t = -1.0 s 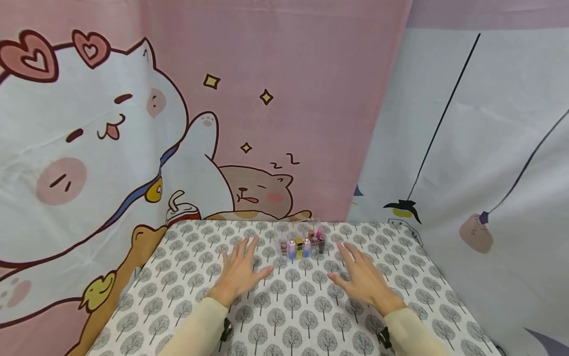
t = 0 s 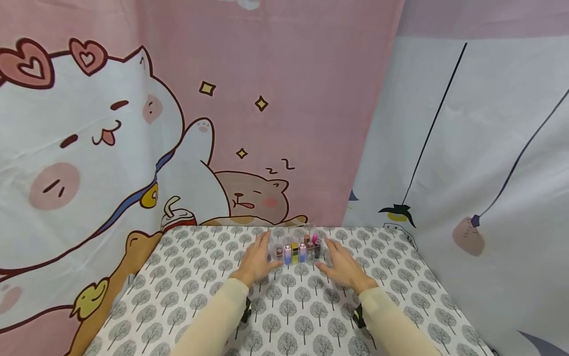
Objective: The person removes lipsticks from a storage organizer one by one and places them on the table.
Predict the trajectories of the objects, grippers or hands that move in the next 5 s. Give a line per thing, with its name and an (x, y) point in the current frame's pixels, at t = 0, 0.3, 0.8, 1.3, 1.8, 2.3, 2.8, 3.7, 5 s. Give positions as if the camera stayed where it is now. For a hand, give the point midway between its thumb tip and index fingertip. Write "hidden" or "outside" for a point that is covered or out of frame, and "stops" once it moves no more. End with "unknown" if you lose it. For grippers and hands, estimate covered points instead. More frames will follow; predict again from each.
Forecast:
clear plastic lipstick organizer: (295, 246) (295, 246) (295, 246) (293, 251) (290, 258) (288, 265) (286, 272) (286, 282) (286, 288)
brown lipstick: (307, 241) (307, 241) (307, 241) (306, 245) (305, 253) (303, 260) (303, 269) (304, 280) (304, 284)
bright pink lipstick: (315, 240) (315, 240) (314, 240) (314, 245) (314, 253) (313, 260) (314, 268) (315, 280) (315, 286)
left hand: (283, 246) (284, 246) (281, 244) (279, 247) (275, 254) (272, 260) (271, 268) (273, 278) (273, 283)
right hand: (328, 250) (327, 249) (323, 249) (325, 253) (324, 263) (323, 271) (323, 273) (324, 282) (324, 288)

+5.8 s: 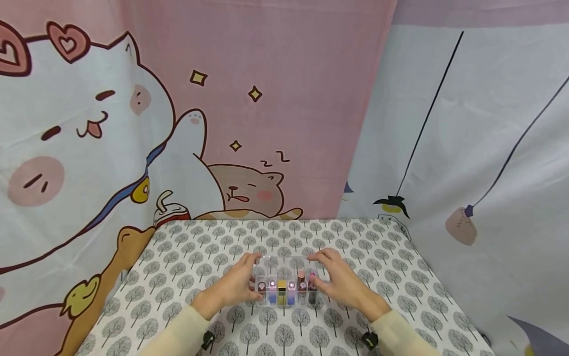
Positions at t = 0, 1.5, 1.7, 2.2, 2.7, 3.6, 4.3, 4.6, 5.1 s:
brown lipstick: (300, 276) (300, 276) (301, 276) (301, 276) (302, 275) (302, 272) (303, 266) (305, 262) (309, 254)
right hand: (315, 269) (305, 273) (305, 274) (304, 276) (305, 275) (306, 271) (309, 261) (310, 258) (316, 250)

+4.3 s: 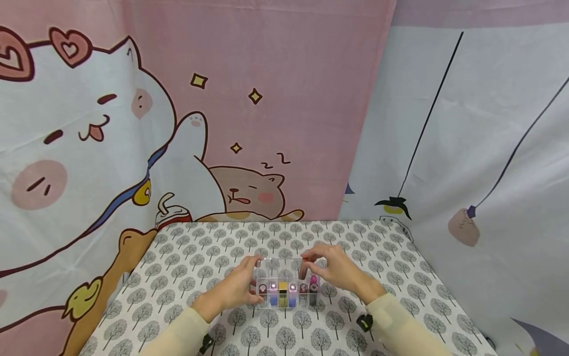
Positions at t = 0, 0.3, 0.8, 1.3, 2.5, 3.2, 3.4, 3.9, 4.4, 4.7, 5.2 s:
brown lipstick: (304, 268) (305, 264) (310, 256) (318, 249) (338, 251) stops
right hand: (310, 263) (311, 259) (317, 251) (326, 243) (345, 245) stops

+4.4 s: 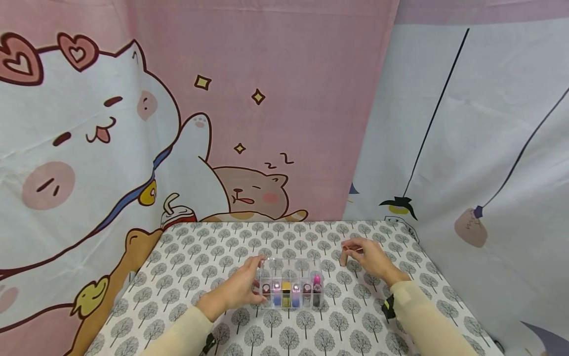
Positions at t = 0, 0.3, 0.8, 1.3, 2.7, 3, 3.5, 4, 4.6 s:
right hand: (351, 250) (352, 250) (351, 248) (348, 249) (326, 269) (324, 273) (322, 277) (320, 282) (320, 282)

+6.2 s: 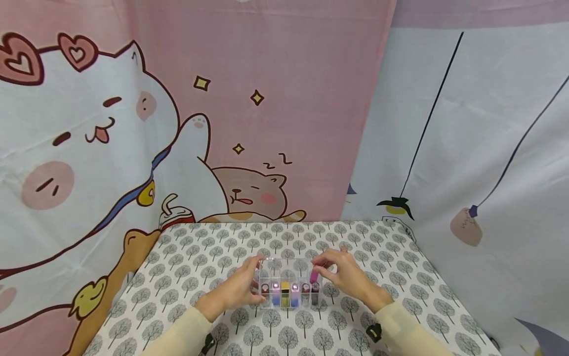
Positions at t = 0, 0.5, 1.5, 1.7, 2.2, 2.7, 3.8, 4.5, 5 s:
bright pink lipstick: (315, 275) (314, 271) (325, 260) (329, 257) (340, 256) (348, 256) (353, 256) stops
right hand: (320, 269) (322, 265) (335, 253) (339, 251) (349, 249) (358, 249) stops

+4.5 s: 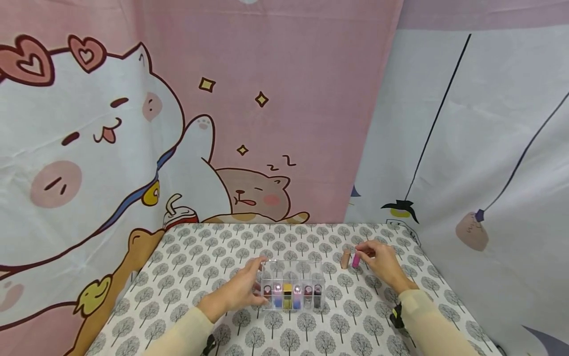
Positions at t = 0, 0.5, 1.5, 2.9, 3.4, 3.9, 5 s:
right hand: (364, 252) (363, 252) (364, 253) (353, 257) (347, 264) (338, 270) (324, 289)

